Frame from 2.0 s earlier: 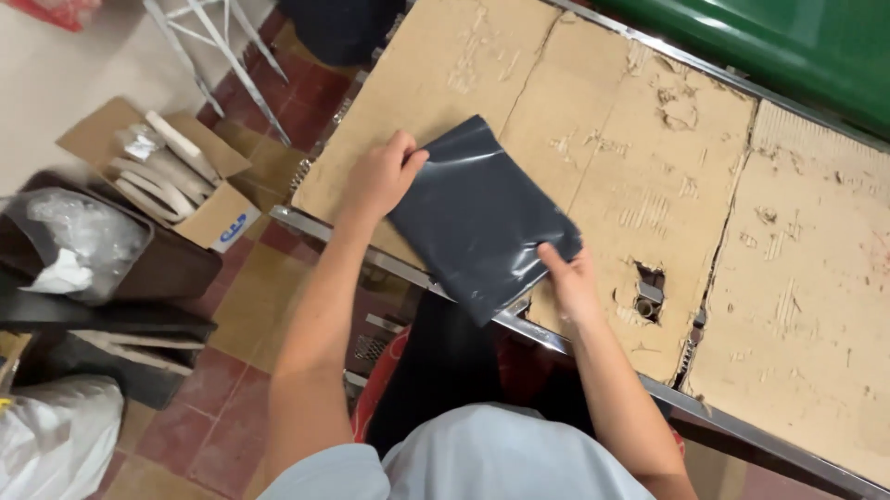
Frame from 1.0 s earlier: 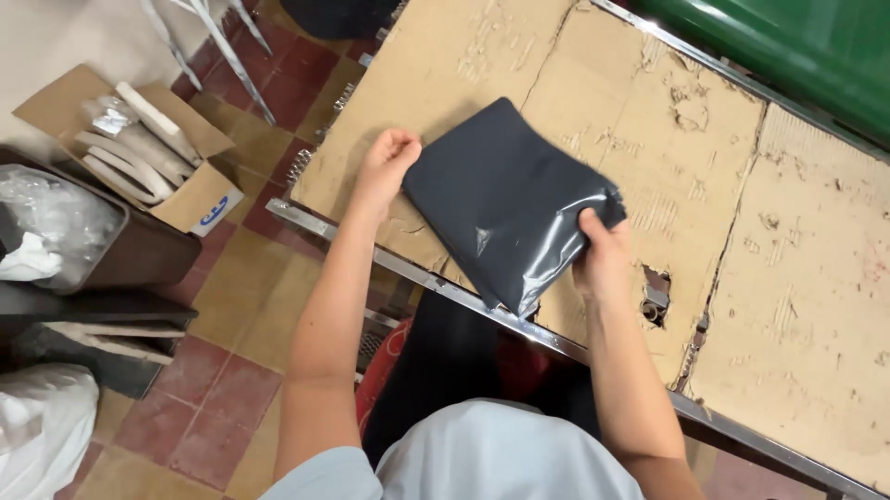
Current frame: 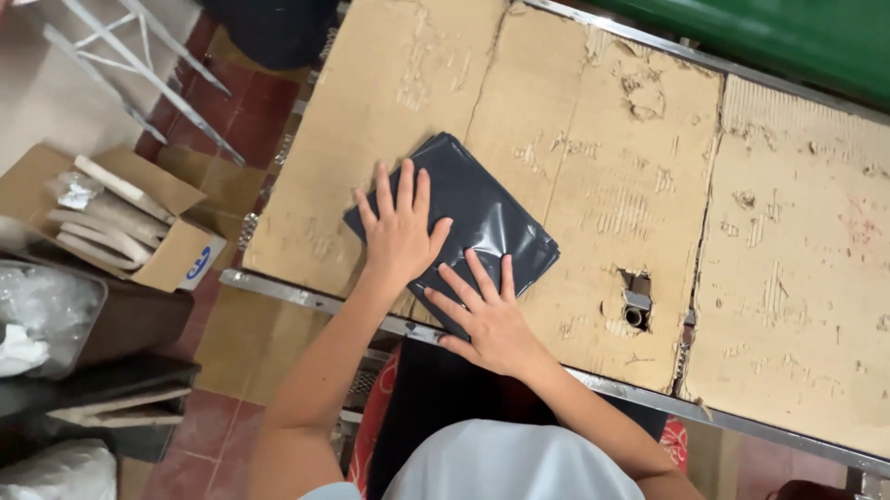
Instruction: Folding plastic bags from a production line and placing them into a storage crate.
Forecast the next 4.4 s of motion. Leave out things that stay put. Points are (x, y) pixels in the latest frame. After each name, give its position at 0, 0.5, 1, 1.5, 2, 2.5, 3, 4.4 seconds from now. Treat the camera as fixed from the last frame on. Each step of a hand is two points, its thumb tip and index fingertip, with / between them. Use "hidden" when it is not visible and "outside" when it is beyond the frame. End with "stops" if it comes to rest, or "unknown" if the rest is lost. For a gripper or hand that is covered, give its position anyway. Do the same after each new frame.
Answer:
folded black plastic bags: (459, 222) (456, 230) (611, 319) outside outside outside outside outside
left hand: (448, 222)/(423, 174) (429, 166)/(398, 138) (605, 260)/(612, 259) outside outside outside outside outside
right hand: (434, 344)/(426, 293) (448, 346)/(442, 296) (634, 326)/(670, 273) outside outside outside outside outside

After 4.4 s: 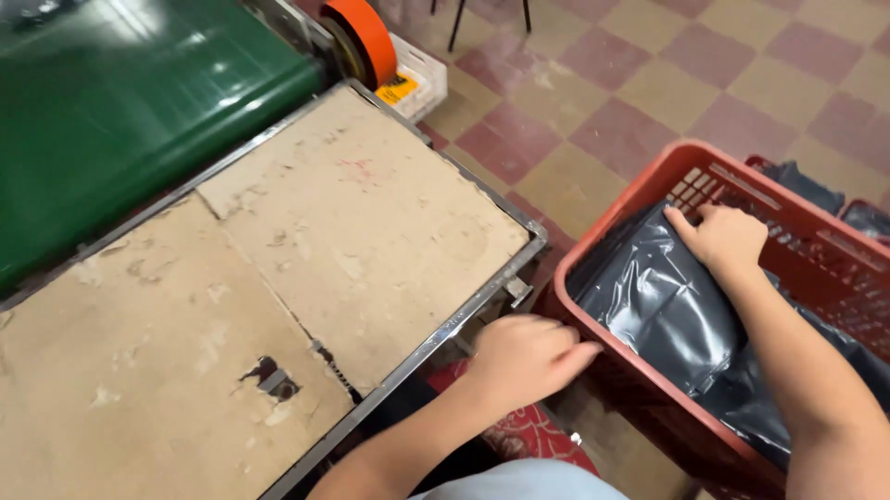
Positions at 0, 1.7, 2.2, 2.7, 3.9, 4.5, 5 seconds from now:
right hand: (669, 208)/(697, 237) (376, 333)/(398, 304) unknown

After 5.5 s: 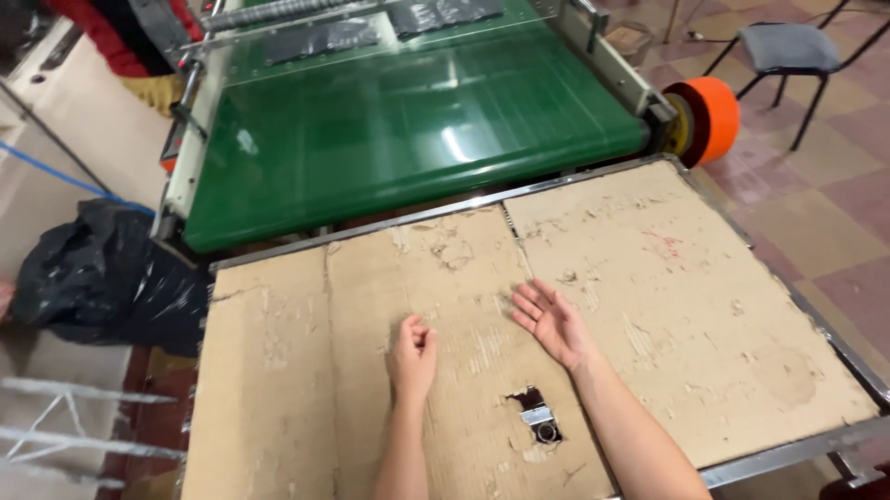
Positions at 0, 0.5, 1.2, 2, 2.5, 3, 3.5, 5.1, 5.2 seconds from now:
batch of black plastic bags: hidden hidden hidden hidden hidden hidden (323, 95) outside outside
left hand: (432, 334)/(418, 321) (429, 337)/(423, 328) (433, 338)/(430, 333) (434, 338)/(432, 335) (432, 336)/(431, 333) (368, 272)/(379, 278) (341, 240)/(367, 242) outside outside
right hand: (556, 290)/(533, 278) (553, 292)/(532, 280) (553, 293)/(530, 281) (553, 294)/(529, 283) (554, 291)/(529, 282) (563, 230)/(533, 235) (550, 201)/(526, 213) outside outside

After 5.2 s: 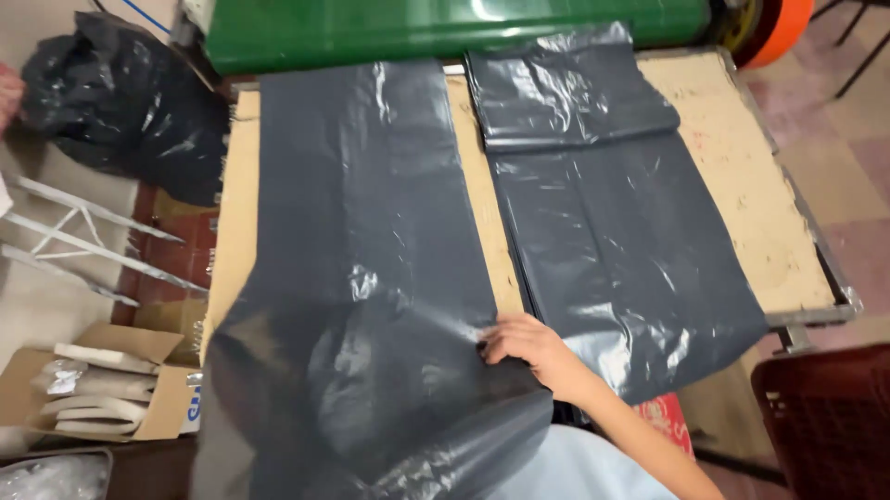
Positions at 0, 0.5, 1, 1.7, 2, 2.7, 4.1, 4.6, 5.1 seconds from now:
batch of black plastic bags: (369, 292) (371, 175) (369, 179) (377, 221) (377, 224) (376, 268) (394, 266) (405, 273) (377, 283)
left hand: (325, 370)/(308, 347) (310, 196)/(266, 173) (282, 280)/(275, 286) (410, 246)/(386, 214) (402, 242)/(382, 214) (242, 219)/(282, 217) (330, 352)/(326, 358) (324, 264)/(333, 272) (418, 305)/(399, 257)
right hand: (485, 380)/(488, 366) (457, 167)/(457, 166) (481, 246)/(490, 216) (443, 189)/(443, 154) (416, 128)/(430, 90) (469, 266)/(469, 265) (390, 370)/(369, 317) (458, 310)/(449, 309) (506, 418)/(495, 406)

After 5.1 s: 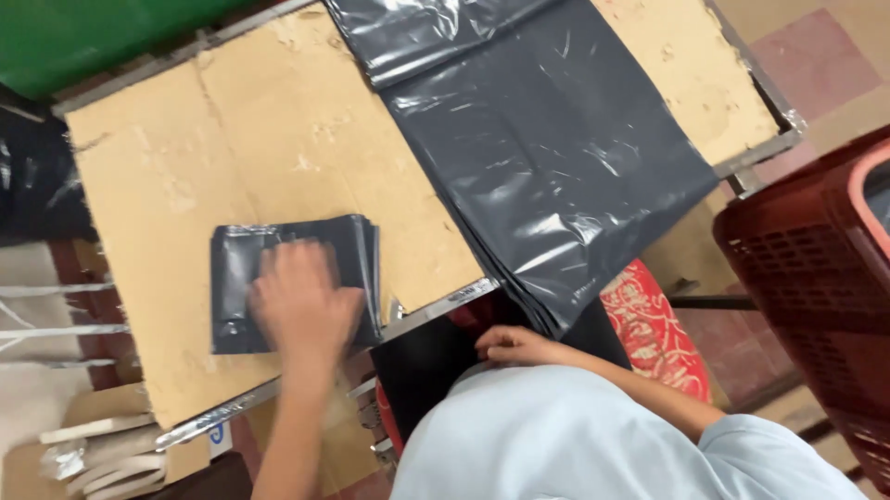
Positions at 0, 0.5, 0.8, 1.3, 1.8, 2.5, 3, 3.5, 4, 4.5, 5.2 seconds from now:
batch of black plastic bags: (528, 146) (532, 136) (538, 199) (541, 150) (501, 123) (507, 126) (500, 124) (540, 174) (556, 180) (550, 181) (556, 165)
left hand: (356, 285)/(313, 245) (517, 265)/(538, 253) (647, 349)/(671, 347) (426, 148)/(431, 135) (438, 202)/(399, 187) (541, 139)/(519, 108) (516, 126)/(506, 107) (388, 144)/(415, 151) (457, 157)/(431, 141) (535, 163)/(494, 125) (482, 276)/(475, 266)
right hand: (487, 354)/(474, 346) (547, 316)/(544, 293) (573, 296)/(576, 301) (627, 109)/(635, 100) (594, 88)/(604, 89) (548, 27)/(578, 7) outside (649, 172)/(644, 164) (608, 189)/(618, 131) (526, 148)/(539, 100) (532, 264)/(519, 209)

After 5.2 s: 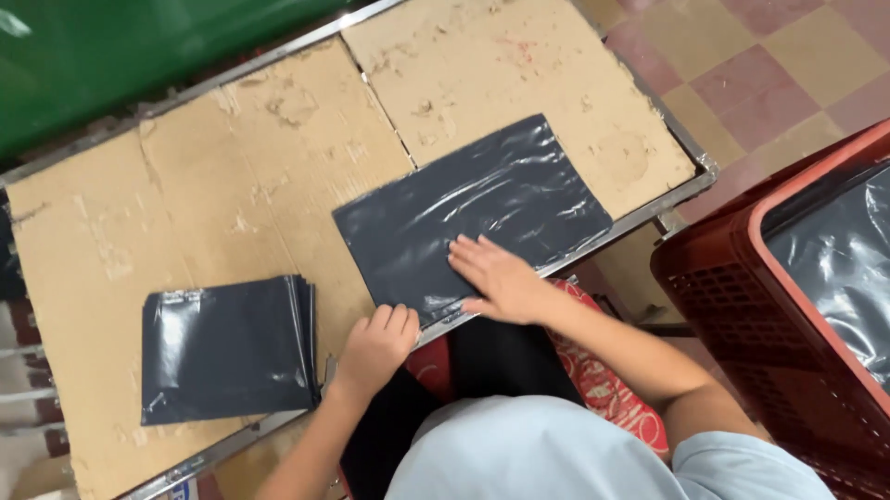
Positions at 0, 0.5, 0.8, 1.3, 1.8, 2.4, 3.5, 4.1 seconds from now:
batch of black plastic bags: (228, 350) (228, 350) (228, 350) (228, 350) (228, 350) (228, 350) (251, 348) (371, 248)
batch of black plastic bags: (470, 218) (469, 218) (474, 235) (501, 218) (503, 211) (502, 214) (531, 198) (531, 198)
left hand: (415, 326)/(409, 317) (422, 325)/(419, 326) (483, 327)/(467, 326) (433, 215)/(430, 223) (489, 208)/(483, 189) (495, 221)/(491, 174) (187, 342)/(173, 360) (299, 290)/(235, 256)
right hand: (461, 312)/(448, 258) (462, 320)/(451, 278) (486, 323)/(470, 304) (557, 244)/(544, 249) (481, 255)/(489, 217) (472, 279)/(499, 197) (306, 358)/(305, 327) (452, 235)/(469, 207)

